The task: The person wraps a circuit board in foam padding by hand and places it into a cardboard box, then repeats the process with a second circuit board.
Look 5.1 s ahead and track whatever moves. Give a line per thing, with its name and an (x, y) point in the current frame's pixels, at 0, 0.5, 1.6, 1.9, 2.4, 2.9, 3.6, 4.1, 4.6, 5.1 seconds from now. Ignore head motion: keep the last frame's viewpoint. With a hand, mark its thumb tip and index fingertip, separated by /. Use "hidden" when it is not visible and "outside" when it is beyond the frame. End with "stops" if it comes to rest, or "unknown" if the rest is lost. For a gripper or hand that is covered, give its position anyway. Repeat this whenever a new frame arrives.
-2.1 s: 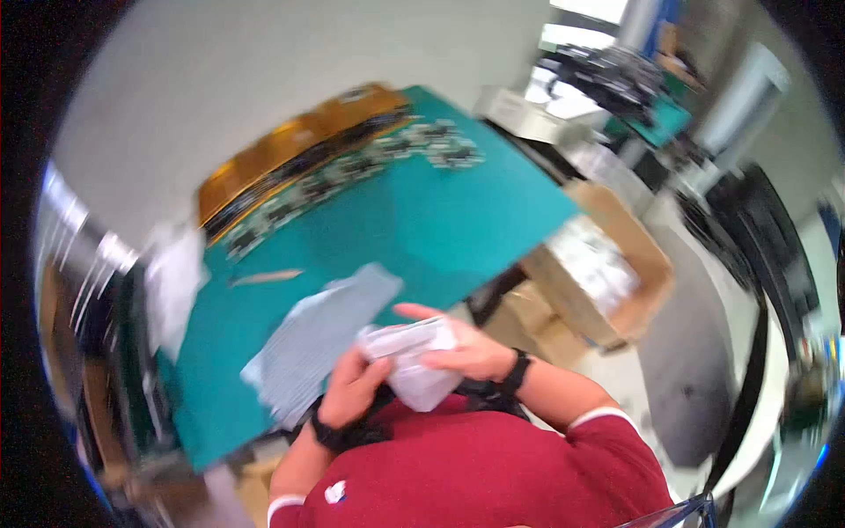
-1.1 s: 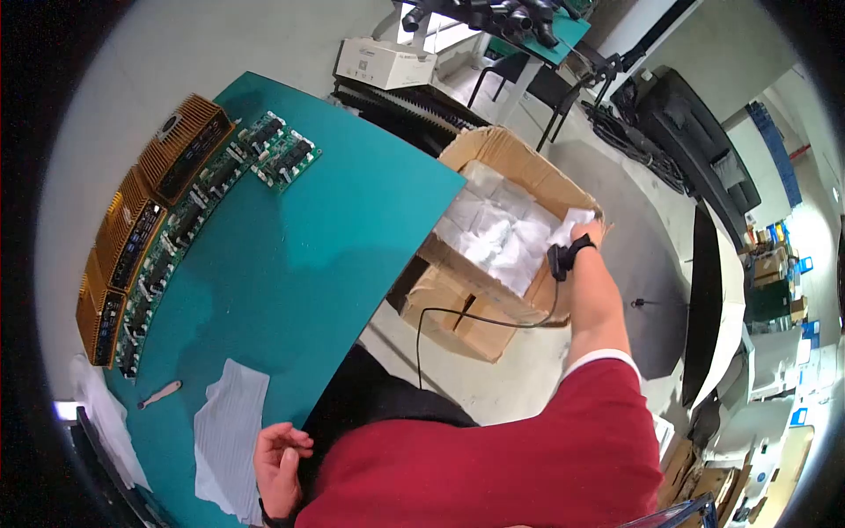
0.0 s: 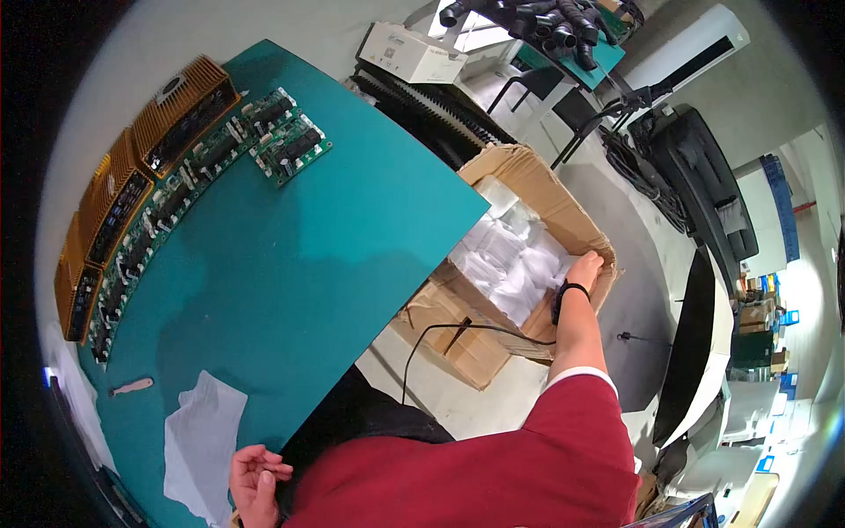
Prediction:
white foam sheet: (203, 446) (203, 446) (203, 446) (203, 446) (203, 446) (203, 446) outside (199, 503) (184, 460) (184, 443)
white foam sheet: hidden hidden hidden hidden (80, 414) (84, 398) (162, 416) (145, 395) stops
left hand: (266, 470)/(258, 447) (274, 489)/(264, 463) (206, 527)/(185, 508) (174, 502)/(152, 478) (100, 439)/(98, 434) (103, 427)/(99, 423) (196, 498)/(193, 483) unknown
right hand: (583, 258)/(587, 256) (616, 240)/(620, 233) (229, 231)/(227, 193) (332, 141)/(310, 119) (336, 148)/(304, 132) (216, 423)/(190, 397) outside (124, 453)/(126, 444) (173, 404)/(165, 397) (173, 404)/(156, 395)

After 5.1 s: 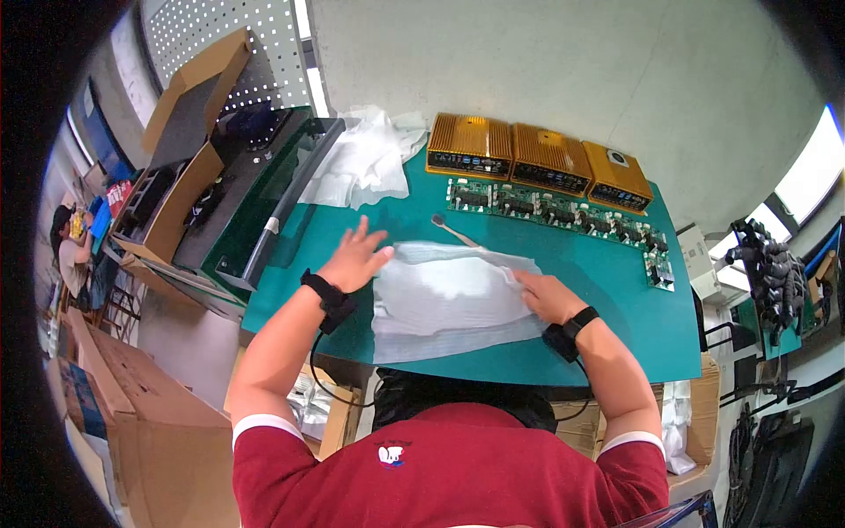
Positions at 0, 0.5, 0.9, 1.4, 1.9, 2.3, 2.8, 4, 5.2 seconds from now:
white foam sheet: (452, 309) (468, 301) (470, 302) (473, 316) (444, 318) (431, 321) (422, 317) (496, 309) (463, 289)
white foam sheet: (442, 252) (442, 252) (442, 252) (442, 252) (442, 252) (442, 252) (442, 252) (496, 259) (470, 254)
green circuit board: (659, 271) (650, 261) (655, 272) (655, 287) (490, 285) (468, 306) (463, 305) (491, 308) hidden
left hand: (392, 253)/(382, 234) (429, 360)/(454, 334) (425, 370)/(434, 349) (405, 360)/(410, 352) (377, 294)/(360, 294) (398, 302)/(379, 294) (403, 307)/(388, 286) (450, 333)/(475, 324) (458, 368)/(481, 354)
right hand: (527, 294)/(513, 276) (638, 269)/(647, 247) (662, 286)/(665, 261) (660, 303)/(664, 293) (510, 308)/(505, 290) (483, 321)/(484, 313) (478, 324)/(479, 313) (536, 310)/(533, 311) (476, 268)/(450, 295)

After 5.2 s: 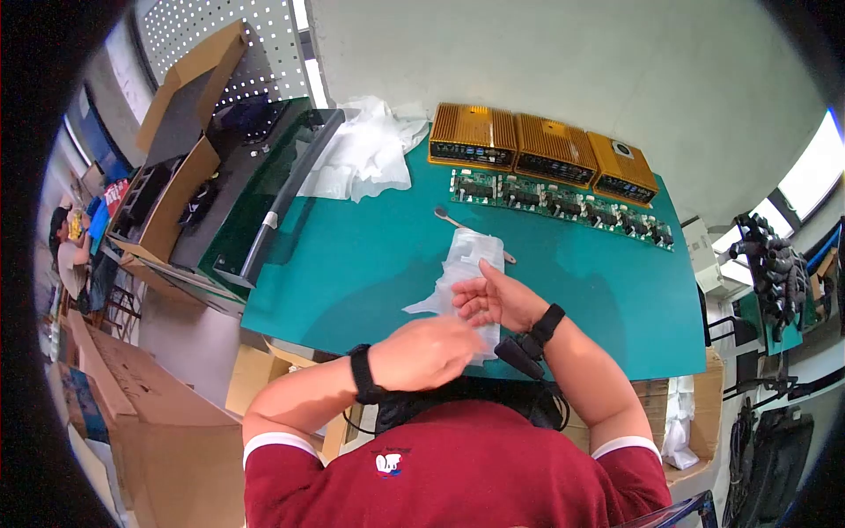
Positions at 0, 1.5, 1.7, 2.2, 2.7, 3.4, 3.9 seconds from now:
white foam sheet: (469, 284) (467, 291) (471, 328) (493, 366) (491, 345) (698, 419) (652, 472)
left hand: (466, 366)/(490, 352) (454, 323)/(457, 304) (460, 359)/(465, 336) (480, 411)/(477, 370) (499, 396)/(502, 373) (591, 356)/(594, 318) (527, 313)/(523, 292)
right hand: (482, 261)/(455, 290) (529, 306)/(553, 272) (498, 376)/(489, 340) (541, 402)/(511, 362) (527, 421)/(515, 386) (709, 424)/(706, 414) (665, 465)/(661, 476)

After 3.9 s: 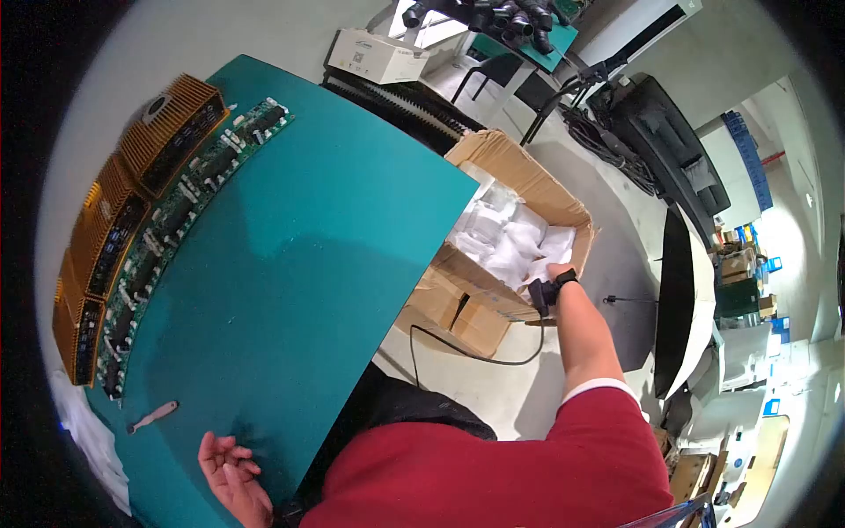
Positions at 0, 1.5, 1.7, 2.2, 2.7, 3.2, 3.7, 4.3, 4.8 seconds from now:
white foam sheet: (541, 273) (546, 292) hidden hidden hidden hidden hidden hidden hidden
white foam sheet: hidden hidden hidden hidden hidden (158, 507) outside (165, 508) (175, 497)
green circuit board: (114, 374) (114, 374) (114, 374) (114, 374) (114, 374) (120, 348) (112, 363) hidden (120, 468)
left hand: (226, 456)/(207, 430) (243, 471)/(228, 447) outside/(220, 508) unknown
right hand: (546, 264)/(554, 271) (623, 208)/(623, 194) (598, 184)/(584, 133) unknown

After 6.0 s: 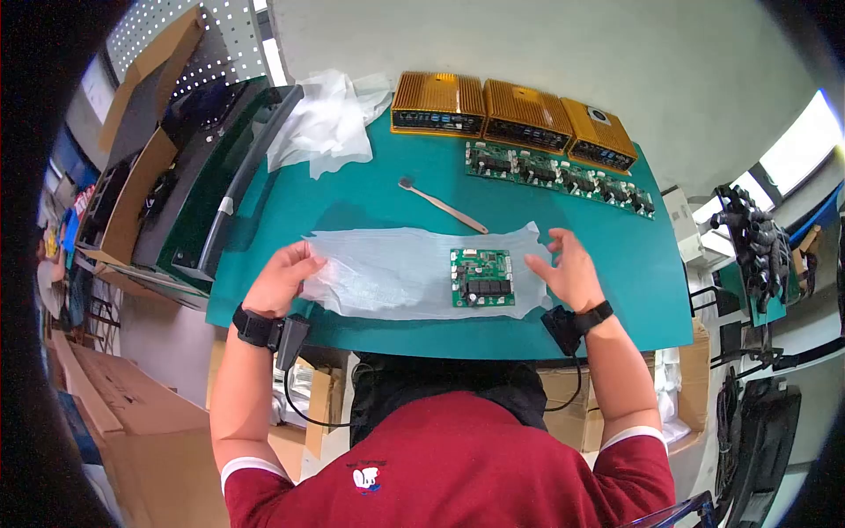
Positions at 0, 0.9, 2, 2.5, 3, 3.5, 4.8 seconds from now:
white foam sheet: (422, 273) (507, 264) (505, 276) (509, 275) (604, 320) (702, 399) (656, 431)
left hand: (325, 261)/(326, 265) (534, 227)/(534, 234) (470, 256)/(460, 231) (492, 268)/(473, 258) (596, 322)/(588, 297) (607, 344)/(611, 305) (511, 298)/(504, 272)
right hand: (533, 261)/(552, 234) (523, 263)/(520, 252) (556, 260)/(542, 252) (557, 269)/(543, 256) (613, 338)/(617, 302) (700, 411)/(714, 401) (639, 452)/(640, 446)

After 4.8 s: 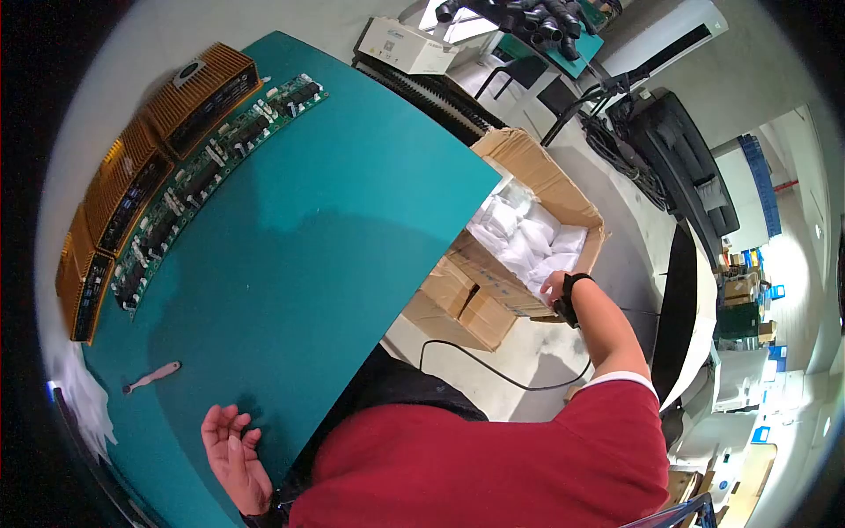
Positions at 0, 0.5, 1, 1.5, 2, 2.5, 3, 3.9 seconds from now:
white foam sheet: hidden hidden hidden (86, 437) (84, 426) hidden (143, 472) (193, 424)
left hand: (234, 437)/(214, 405) (200, 489)/(182, 465) outside (108, 441)/(89, 429) (90, 435)/(85, 424) (118, 453)/(100, 435) (168, 474)/(156, 453) (155, 481)/(152, 466)
right hand: (549, 307)/(546, 295) (623, 142)/(608, 125) (89, 253)/(86, 237) (140, 289)/(130, 279) (140, 283)/(131, 279) (139, 285)/(129, 282) (120, 384)/(115, 361) (186, 403)/(187, 395)

